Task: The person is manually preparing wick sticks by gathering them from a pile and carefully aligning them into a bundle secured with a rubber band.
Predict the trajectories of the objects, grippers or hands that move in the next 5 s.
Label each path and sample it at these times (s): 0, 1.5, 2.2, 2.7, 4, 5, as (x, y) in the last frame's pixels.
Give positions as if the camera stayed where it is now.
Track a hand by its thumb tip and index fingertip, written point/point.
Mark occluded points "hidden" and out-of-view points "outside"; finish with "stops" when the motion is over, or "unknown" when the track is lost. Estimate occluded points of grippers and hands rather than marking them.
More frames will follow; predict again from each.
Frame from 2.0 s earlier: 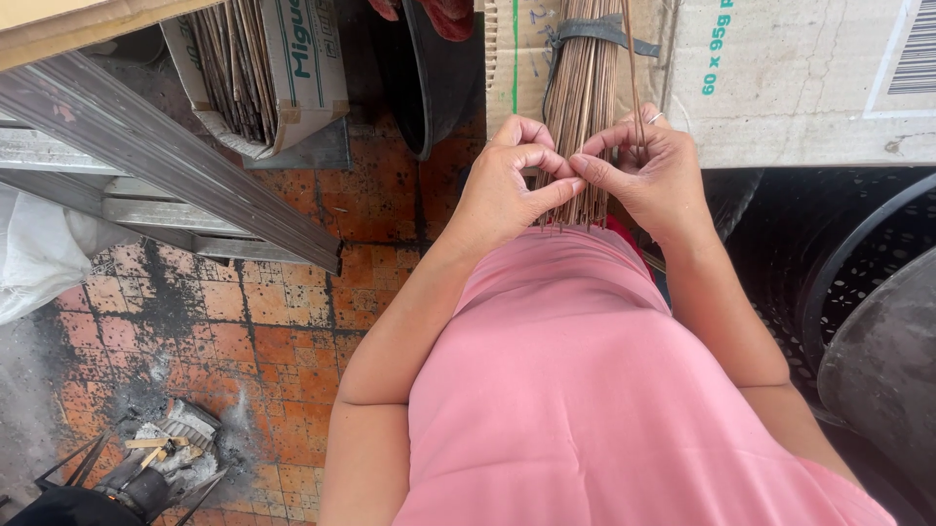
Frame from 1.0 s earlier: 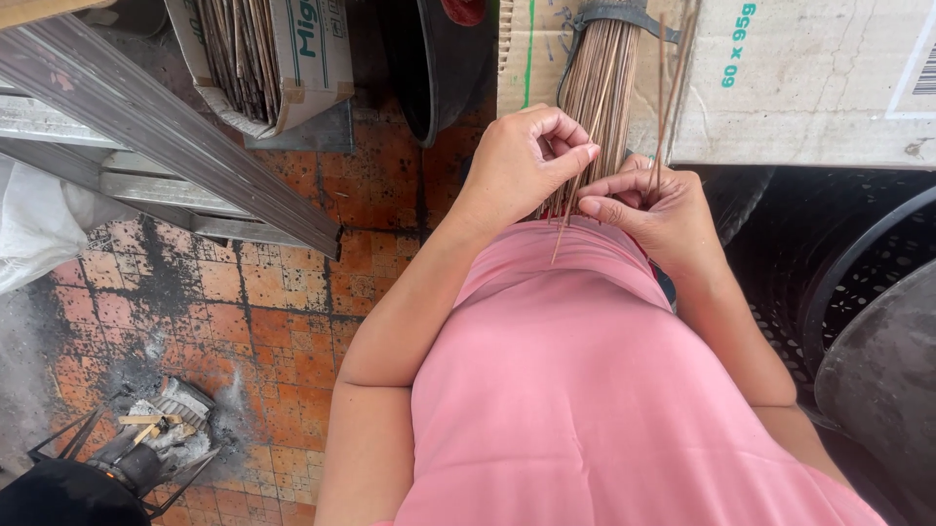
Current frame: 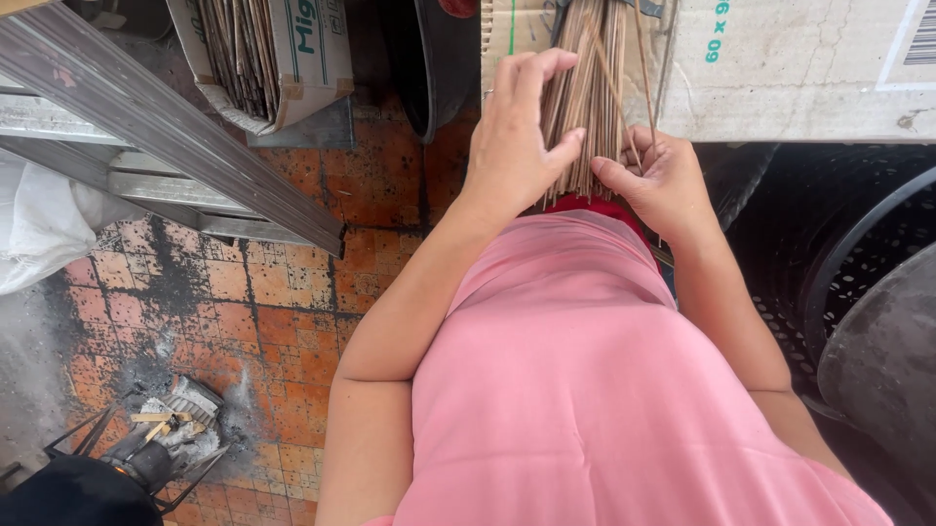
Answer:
small handful of thin brown sticks: (633, 105) (670, 113) (650, 107) (666, 97) (628, 115) (609, 145)
left hand: (578, 133)/(570, 62) (571, 149)/(581, 141) (568, 133)/(564, 146) (567, 166)/(567, 166) (557, 156)/(537, 153) (549, 145)/(541, 98)
right hand: (594, 164)/(604, 162) (602, 160)/(608, 166) (594, 165)/(619, 167) (572, 141)/(581, 140) (582, 145)/(596, 130) (604, 165)/(635, 174)

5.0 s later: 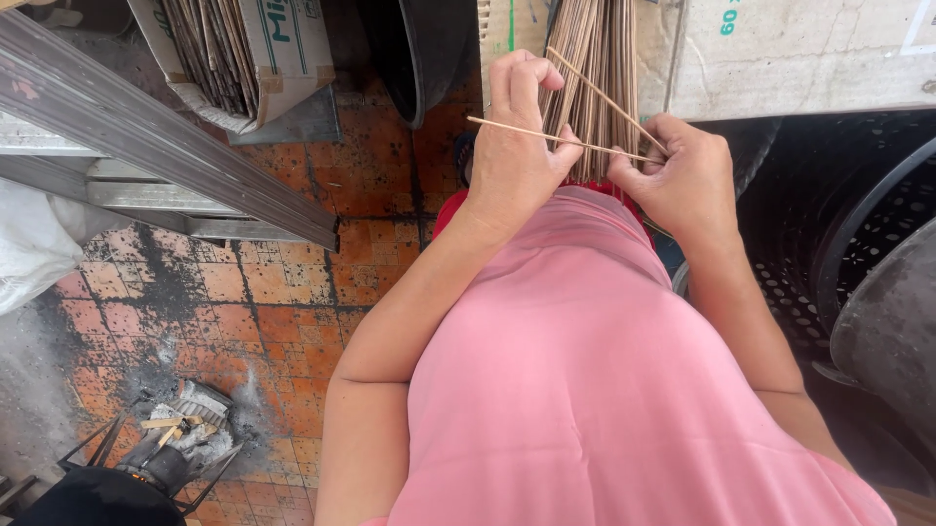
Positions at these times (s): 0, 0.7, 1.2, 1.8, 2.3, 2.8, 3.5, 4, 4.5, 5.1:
large banded bundle of brown sticks: (594, 56) (589, 57) (596, 75) (583, 86) (586, 86) (586, 88) (575, 88) (581, 82) (585, 80) (571, 79)
small handful of thin brown sticks: (626, 134) (632, 131) (668, 101) (678, 111) (685, 114) (677, 108) (670, 106) (665, 105) (657, 101) (624, 102)
left hand: (563, 140)/(554, 91) (557, 139)/(561, 77) (579, 159)/(537, 51) (555, 151)/(532, 56) (554, 157)/(534, 63) (568, 156)/(542, 62) (566, 153)/(535, 61) (560, 152)/(540, 61) (562, 144)/(539, 116) (544, 141)/(542, 145)
right hand: (621, 155)/(656, 164) (604, 161)/(626, 173) (588, 182)/(579, 158) (596, 190)/(585, 170) (606, 191)/(592, 171) (601, 191)/(585, 172) (571, 190)/(559, 167) (586, 181)/(569, 149) (581, 177)/(569, 158) (559, 175)/(553, 156)

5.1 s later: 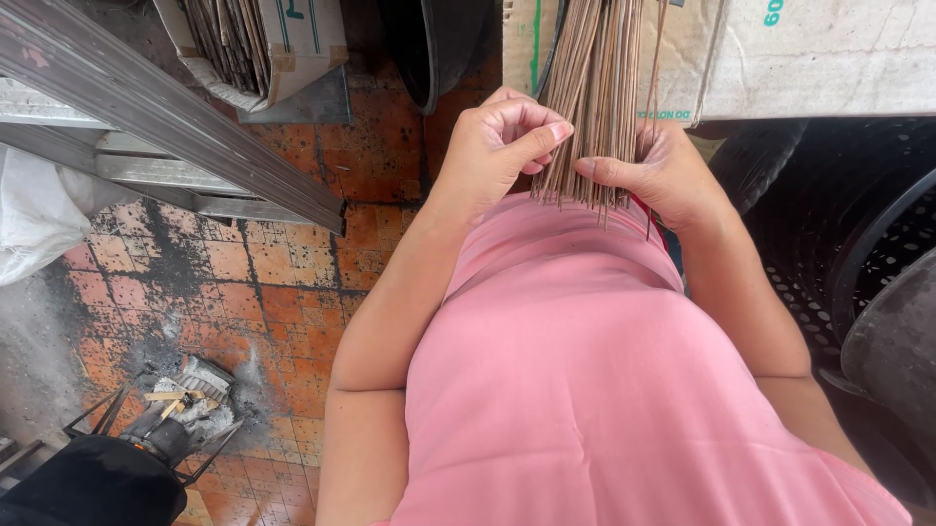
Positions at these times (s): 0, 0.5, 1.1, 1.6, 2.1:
large banded bundle of brown sticks: (597, 64) (592, 68) (578, 124) hidden hidden
small handful of thin brown sticks: (654, 91) (650, 95) (670, 145) (294, 491) outside
single thin brown stick: hidden (571, 114) (503, 252) (301, 472) outside
left hand: (567, 129)/(564, 134) (569, 153)/(553, 157) (476, 319)/(484, 306) (330, 521)/(330, 515) outside
right hand: (580, 165)/(574, 146) (579, 164)/(575, 148) (612, 155)/(612, 159) (299, 507)/(313, 505) outside

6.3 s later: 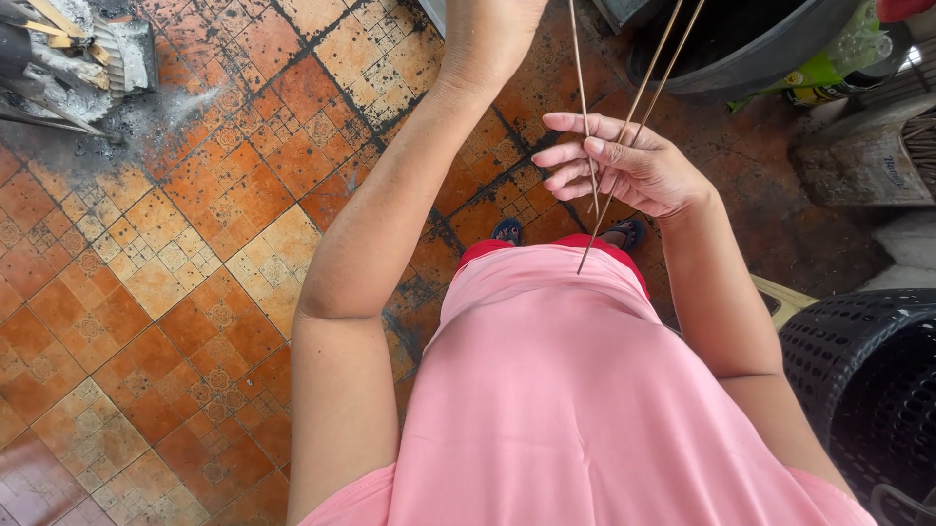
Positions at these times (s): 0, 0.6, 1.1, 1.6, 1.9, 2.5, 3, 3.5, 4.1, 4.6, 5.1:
small handful of thin brown sticks: (652, 85) (660, 93) (630, 88) (640, 85) (605, 75) (641, 68) (634, 79) (752, 77) outside outside outside
single thin brown stick: (579, 66) (591, 77) (622, 66) (635, 70) (603, 63) (576, 64) (550, 49) (665, 34) outside outside outside
left hand: outside/(563, 6) (597, 47)/(597, 28) (629, 85)/(620, 80) (640, 102)/(641, 102) (626, 78)/(602, 91) (560, 31)/(544, 29) (536, 29)/(519, 44) (667, 20)/(658, 22) outside unknown
right hand: (587, 146)/(548, 120) (598, 147)/(559, 115) (581, 150)/(543, 130) (581, 162)/(575, 167) (599, 125)/(575, 118) (636, 146)/(626, 145) (649, 154)/(638, 152) (757, 149)/(742, 148) outside outside outside

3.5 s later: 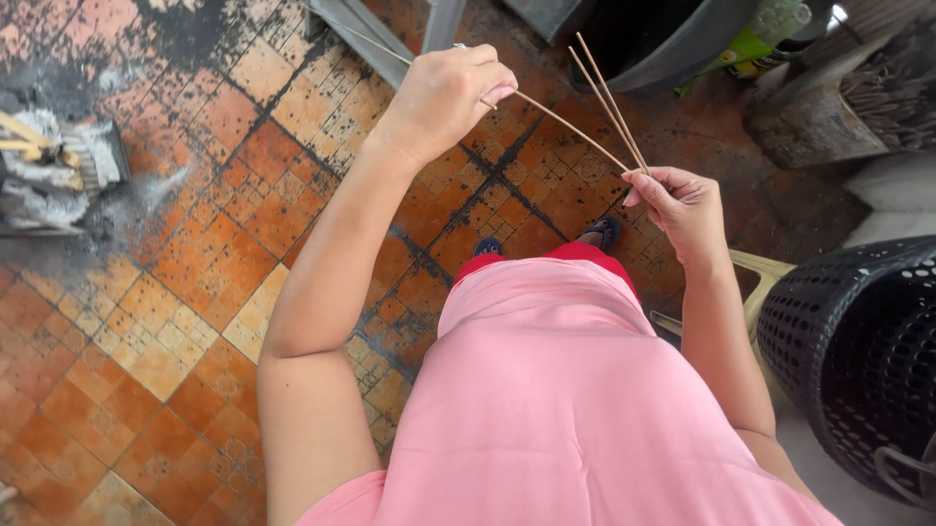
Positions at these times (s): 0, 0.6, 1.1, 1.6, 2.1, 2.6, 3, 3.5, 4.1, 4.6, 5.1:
small handful of thin brown sticks: (614, 114) outside outside outside outside outside outside outside outside outside outside
single thin brown stick: (519, 95) outside outside outside hidden hidden hidden hidden hidden hidden hidden
left hand: (511, 88)/(505, 90) outside unknown
right hand: (634, 177)/(624, 176) outside outside outside outside outside outside outside outside outside outside

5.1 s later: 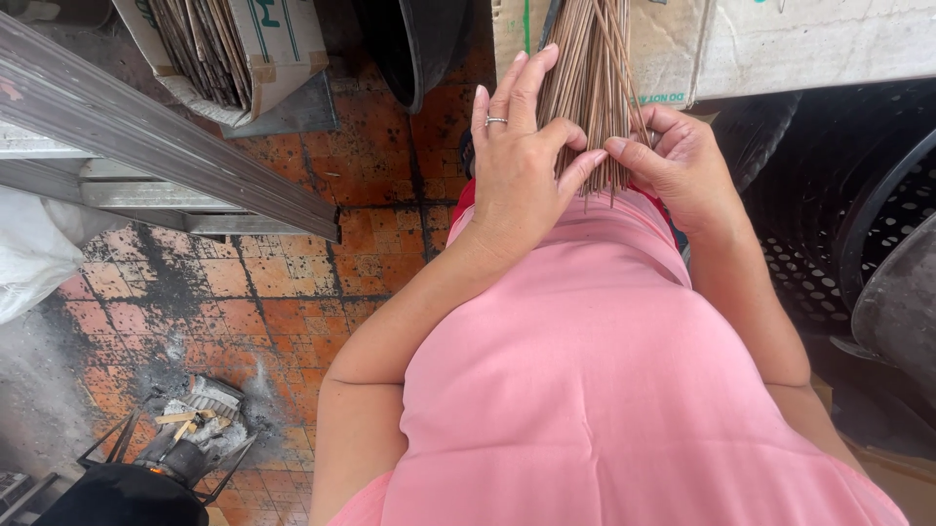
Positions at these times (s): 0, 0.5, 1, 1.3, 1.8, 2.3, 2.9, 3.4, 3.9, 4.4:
large banded bundle of brown sticks: (588, 58) (592, 63) (592, 78) (595, 79) (588, 81) (582, 83) (573, 83) (573, 83) hidden hidden
small handful of thin brown sticks: (626, 80) (583, 93) (643, 96) (646, 98) (636, 96) (628, 97) (717, 93) (632, 145) (550, 313) (523, 366)
single thin brown stick: hidden hidden hidden hidden hidden hidden (565, 112) (562, 181) (505, 320) (487, 365)
left hand: (601, 158)/(574, 158) (576, 164)/(596, 155) (586, 157)/(586, 154) (593, 157)/(582, 150) (583, 148)/(564, 158) (555, 152)/(562, 152) (561, 173)/(549, 179) (556, 333)/(545, 323) (498, 389)/(509, 352) (476, 425)/(483, 402)
right hand: (611, 144)/(615, 134) (609, 145)/(622, 139) (611, 156)/(602, 139) (610, 157)/(599, 141) (595, 166)/(588, 148) (592, 164)/(580, 138) (649, 116)/(634, 142) (559, 203)/(552, 173) (506, 310)/(508, 298) (478, 365)/(486, 351)

